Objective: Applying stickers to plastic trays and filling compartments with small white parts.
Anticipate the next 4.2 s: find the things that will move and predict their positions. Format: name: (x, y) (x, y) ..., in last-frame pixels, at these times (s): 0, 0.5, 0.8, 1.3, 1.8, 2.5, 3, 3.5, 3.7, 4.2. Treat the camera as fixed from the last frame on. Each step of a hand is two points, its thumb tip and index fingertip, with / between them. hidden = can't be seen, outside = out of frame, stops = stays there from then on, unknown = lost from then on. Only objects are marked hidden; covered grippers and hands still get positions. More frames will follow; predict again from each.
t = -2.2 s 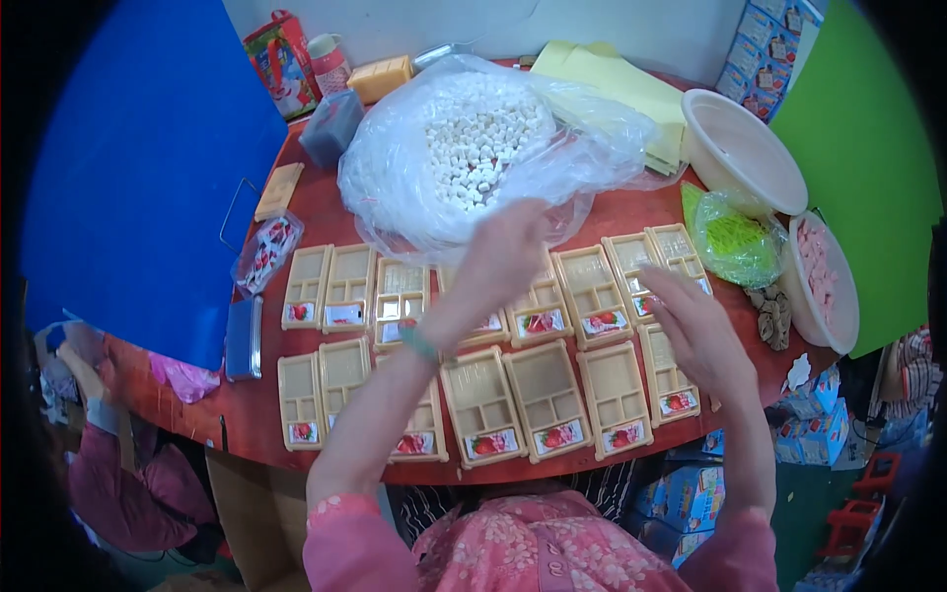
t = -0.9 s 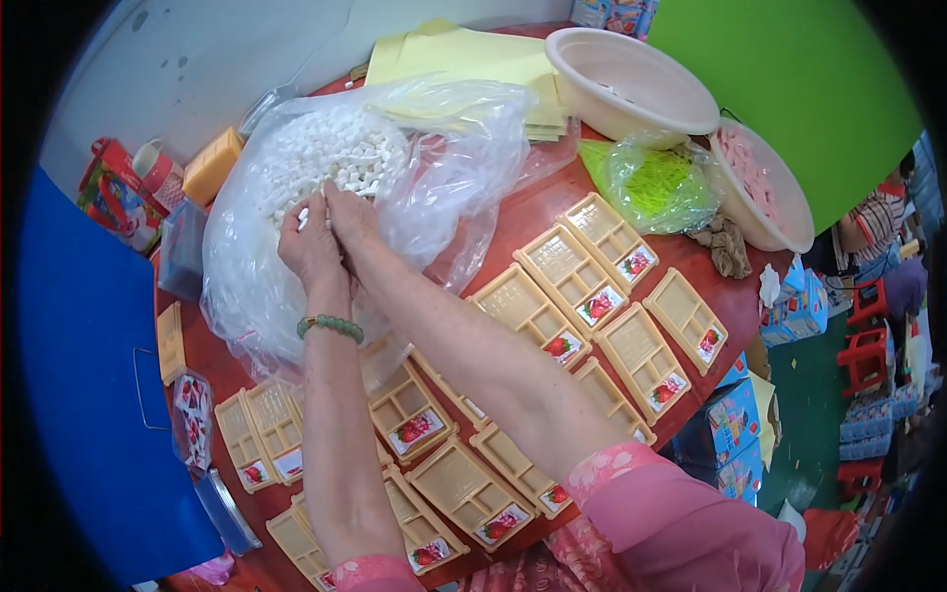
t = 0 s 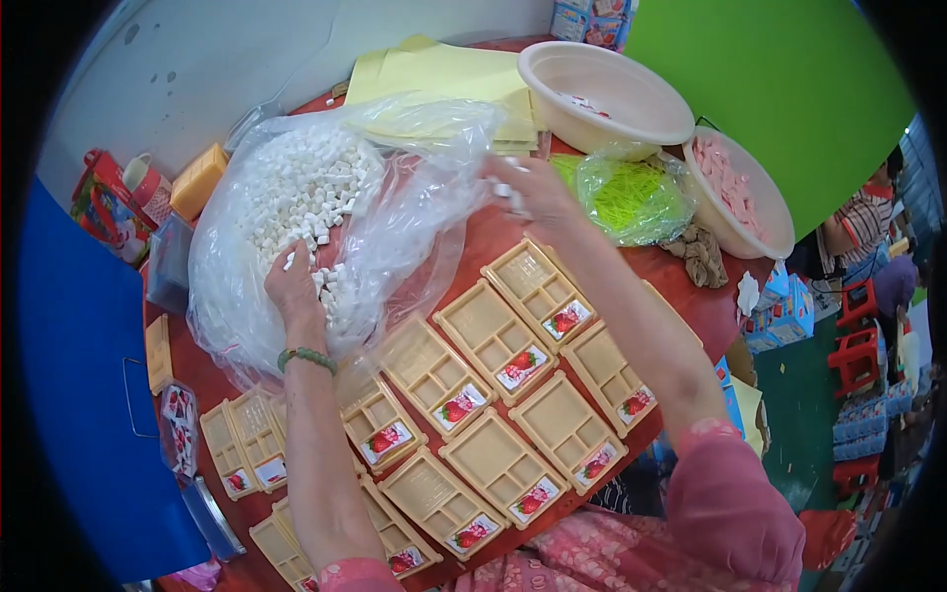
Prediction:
handful of small white parts: (507, 195) (550, 215) (556, 215) (568, 224) stops
handful of small white parts: (290, 260) (297, 261) (299, 260) (292, 261) (288, 261) (489, 232) (508, 231) (527, 231) (522, 220) (524, 246)
left hand: (303, 241)/(301, 241) (310, 241)/(308, 240) (311, 240)/(311, 239) (304, 239)/(303, 238) (302, 236)/(300, 238) (505, 200)/(503, 200) (550, 216)/(547, 203) (540, 213)/(536, 206) (534, 209)/(530, 203) (425, 177)/(431, 184)
right hand: (481, 158)/(478, 178) (536, 215)/(545, 211) (538, 212)/(550, 211) (564, 162)/(569, 189) (540, 208)/(563, 211) (524, 202)/(504, 236) (541, 195)/(511, 200) (531, 196)/(502, 200) (524, 198)/(499, 205) (504, 202)/(499, 219)

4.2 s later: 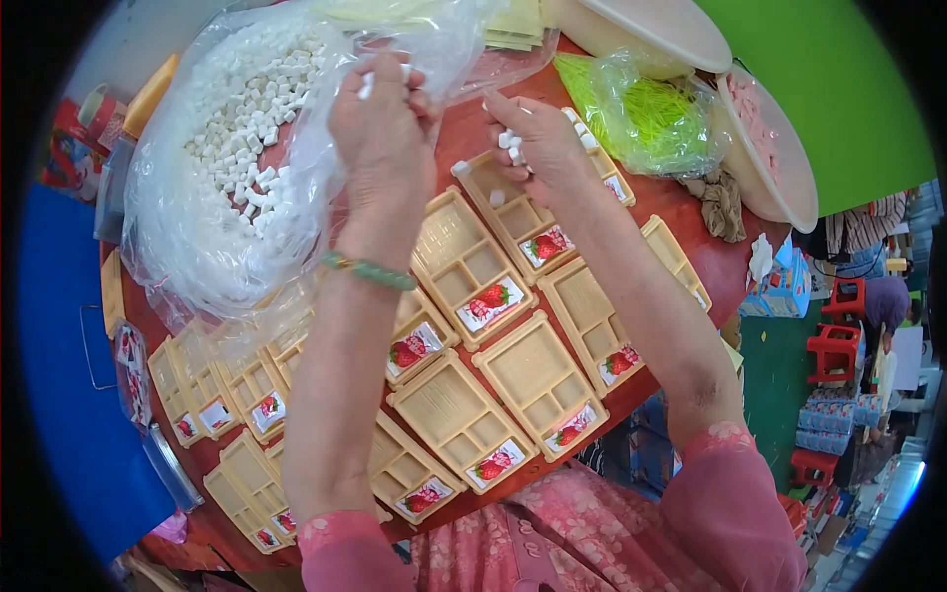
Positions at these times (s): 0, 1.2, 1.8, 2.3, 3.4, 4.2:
handful of small white parts: (512, 147) (492, 154) stops
handful of small white parts: (388, 80) (267, 137) (265, 142) (269, 142) (231, 138) hidden
left hand: (386, 52)/(395, 62) (272, 133)/(269, 133) (270, 136)/(268, 134) (275, 136)/(271, 134) (248, 123)/(250, 125) (456, 238)/(449, 223)
right hand: (492, 92)/(484, 112) (519, 91)/(512, 104) (554, 194)/(549, 187) (508, 154)/(504, 136) (536, 162)/(536, 154) (452, 162)/(448, 148)

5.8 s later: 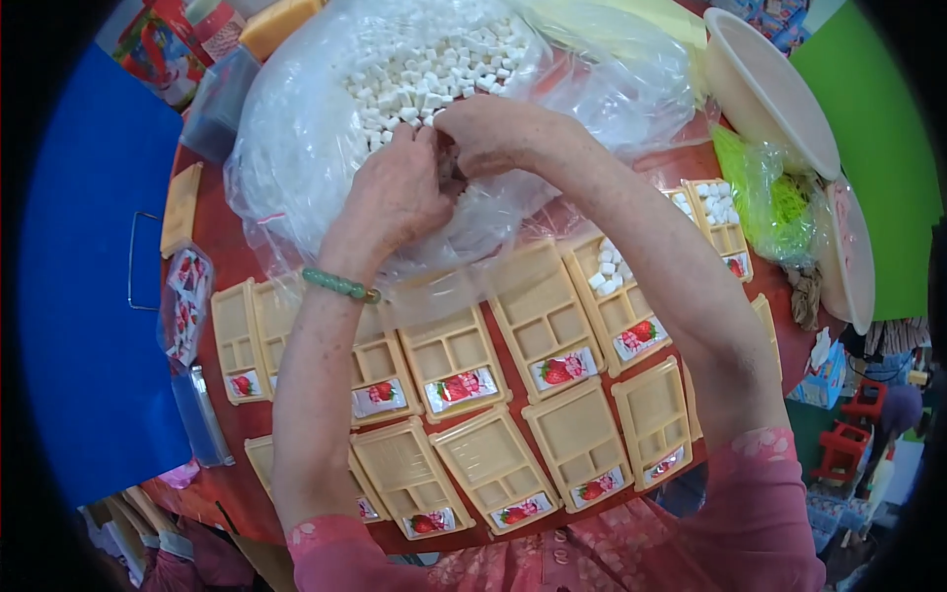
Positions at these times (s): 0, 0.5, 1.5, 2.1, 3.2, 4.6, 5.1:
handful of small white parts: hidden hidden hidden (536, 267) hidden (530, 286) (530, 286)
left hand: (454, 186)/(435, 156) (466, 137)/(457, 122) (584, 270)/(600, 237) (556, 278)/(562, 250) (525, 293)/(533, 269) (499, 261)/(517, 231) (420, 156)/(409, 135)
right hand: (468, 170)/(464, 159) (478, 129)/(484, 126) (629, 266)/(617, 233) (620, 262)/(623, 254) (630, 312)/(636, 303) (614, 277)/(622, 270) (448, 138)/(449, 107)

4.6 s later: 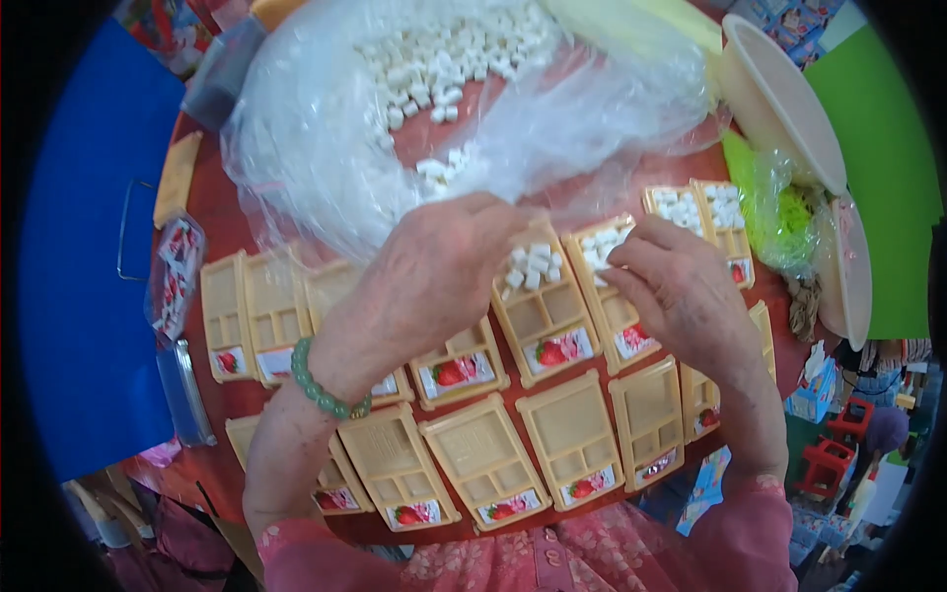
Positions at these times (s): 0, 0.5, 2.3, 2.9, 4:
left hand: (503, 246)/(523, 216) (427, 136)/(416, 114) (494, 152)/(481, 170) (432, 187)/(429, 183) (379, 87)/(380, 85)
right hand: (619, 271)/(626, 265) (456, 120)/(459, 90) (522, 128)/(522, 121) (530, 265)/(524, 255) (534, 273)/(530, 261)

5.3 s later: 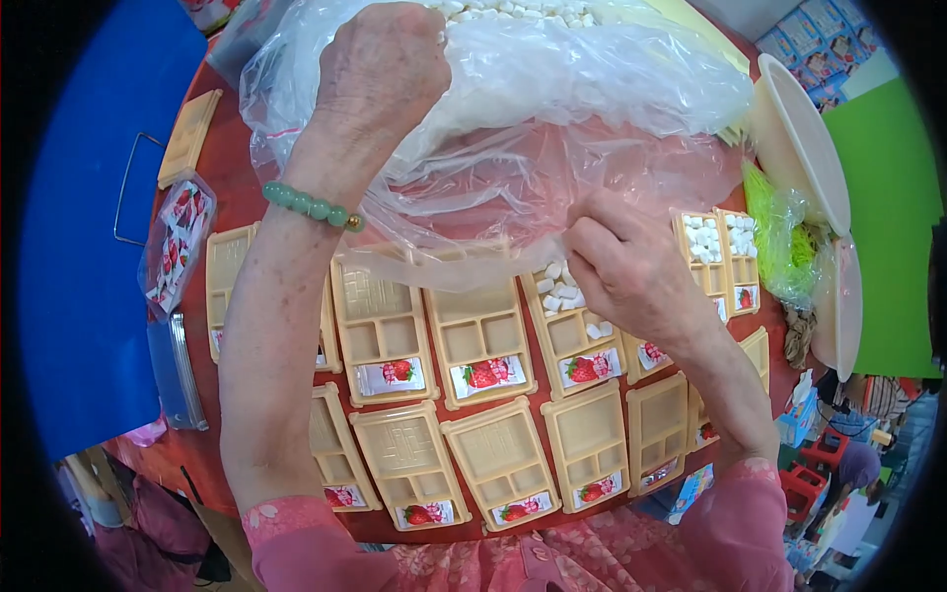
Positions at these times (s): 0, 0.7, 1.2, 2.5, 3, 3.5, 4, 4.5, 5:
clear plastic bag of white parts: (485, 89) (478, 89) (476, 88) (487, 92) (485, 93) (488, 70) (486, 51) (503, 67) (518, 77)
handful of small white parts: hidden hidden hidden (430, 63) (434, 65) (432, 63) (430, 61) (450, 116) (469, 168)
left hand: (430, 43)/(422, 38) (422, 40)/(412, 47) (429, 48)/(417, 44) (439, 63)/(429, 63) (437, 65)/(427, 67) (438, 63)/(432, 66) (460, 65)/(458, 55) (462, 148)/(455, 151) (485, 182)/(480, 163)
right hand: (578, 248)/(581, 246) (592, 241)/(584, 229) (591, 225)/(587, 222) (604, 225)/(607, 215) (594, 283)/(596, 266) (563, 218)/(549, 192) (474, 97)/(465, 70) (579, 87)/(572, 62) (618, 326)/(617, 318)

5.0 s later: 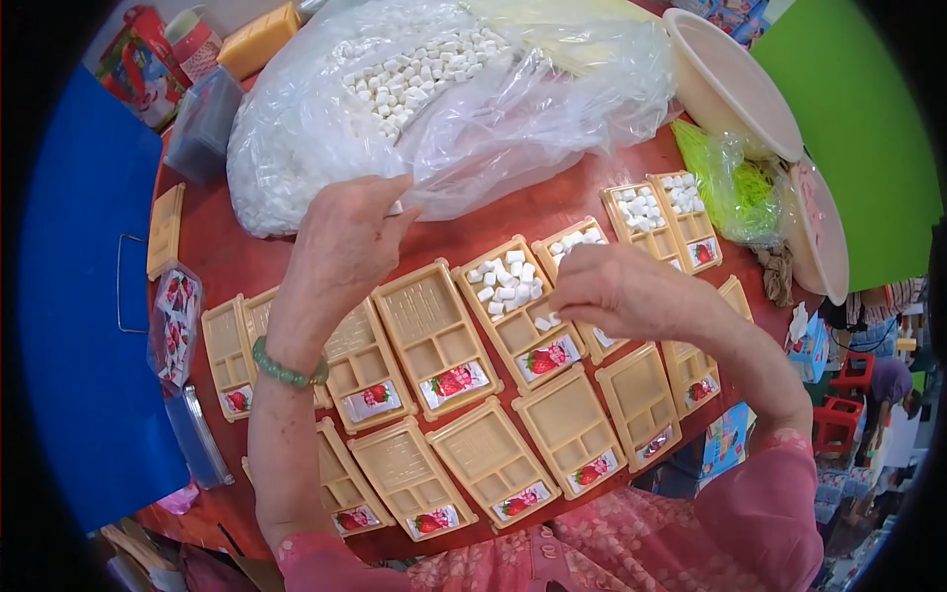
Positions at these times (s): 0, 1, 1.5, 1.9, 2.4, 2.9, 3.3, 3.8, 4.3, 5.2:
handful of small white parts: (395, 207) (476, 296) (477, 297) (476, 296) (450, 300) (362, 310) (356, 318) (407, 283) (412, 288) (415, 288)
left hand: (411, 216)/(405, 200) (490, 306)/(482, 279) (498, 316)/(475, 283) (490, 306)/(477, 289) (493, 307)/(490, 304) (380, 247)/(403, 268) (367, 297)/(379, 279) (419, 300)/(426, 266) (405, 305)/(407, 263) (396, 371)/(389, 364)
right hand: (568, 312)/(567, 305) (523, 265)/(525, 253) (532, 265)/(534, 260) (525, 287)/(525, 275) (510, 315)/(502, 282) (467, 292)/(470, 282) (441, 319)/(443, 309) (439, 294)/(429, 276) (447, 298)/(437, 275) (472, 152)/(471, 147)

